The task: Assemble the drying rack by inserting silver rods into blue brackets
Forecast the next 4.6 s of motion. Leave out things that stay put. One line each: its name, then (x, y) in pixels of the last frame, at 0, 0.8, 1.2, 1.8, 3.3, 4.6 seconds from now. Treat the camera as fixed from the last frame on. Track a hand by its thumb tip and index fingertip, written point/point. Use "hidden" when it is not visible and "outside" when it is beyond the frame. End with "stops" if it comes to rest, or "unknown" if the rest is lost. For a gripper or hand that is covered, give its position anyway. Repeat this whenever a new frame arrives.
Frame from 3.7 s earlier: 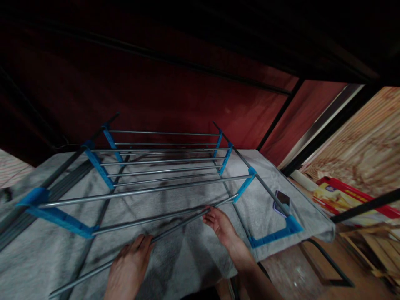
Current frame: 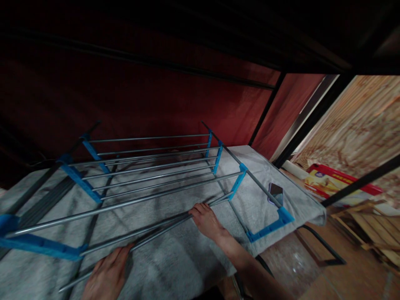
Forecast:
silver metal rod: (164, 230) (158, 226) (155, 225) (169, 224) (168, 223) (170, 220)
left hand: (118, 265)/(132, 246) (118, 255)/(131, 239) unknown
right hand: (193, 216)/(188, 215) (188, 218)/(185, 213) (189, 214)/(186, 212) (193, 216)/(190, 211) (165, 226)/(152, 225) (158, 227)/(151, 226)

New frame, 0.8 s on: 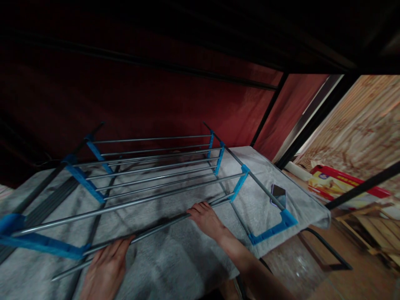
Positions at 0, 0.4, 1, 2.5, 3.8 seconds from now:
silver metal rod: (161, 227) (158, 226) (171, 224) (170, 224) (172, 220)
right hand: (190, 218)/(187, 214) (191, 215)/(188, 213) (195, 217)/(192, 212) (167, 227)/(155, 225) (160, 227)/(153, 226)

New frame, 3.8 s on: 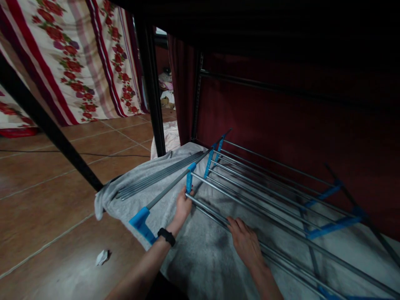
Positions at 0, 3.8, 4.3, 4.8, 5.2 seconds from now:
silver metal rod: (245, 233) (243, 235) (253, 246) (242, 237) (240, 233)
left hand: (194, 192)/(193, 189) (190, 204)/(194, 196) (187, 202)/(190, 201) (191, 200)/(188, 197) (189, 200)/(184, 192)
right hand: (232, 228)/(227, 221) outside unknown

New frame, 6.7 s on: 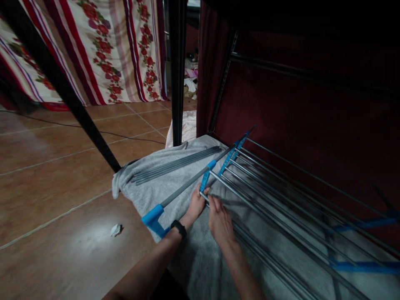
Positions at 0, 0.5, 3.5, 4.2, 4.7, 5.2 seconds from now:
right hand: (214, 210)/(208, 196) (209, 199)/(204, 191) (203, 188)/(205, 188) (207, 196)/(203, 192) (206, 196)/(202, 194) (206, 197)/(204, 191)

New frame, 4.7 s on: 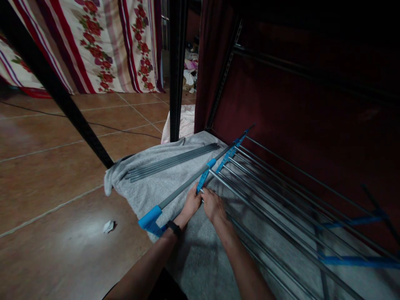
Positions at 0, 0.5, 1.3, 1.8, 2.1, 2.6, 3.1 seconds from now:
silver metal rod: (251, 238) (252, 238) (242, 236) (241, 232) (239, 227) stops
left hand: (201, 194)/(205, 187) (200, 195)/(203, 184) (200, 194)/(197, 194) (207, 216)/(211, 207) (227, 224)/(226, 220) stops
right hand: (203, 194)/(200, 192) (203, 195)/(202, 188) (247, 248)/(246, 241) (248, 245)/(246, 238) (270, 272)/(264, 258) outside outside

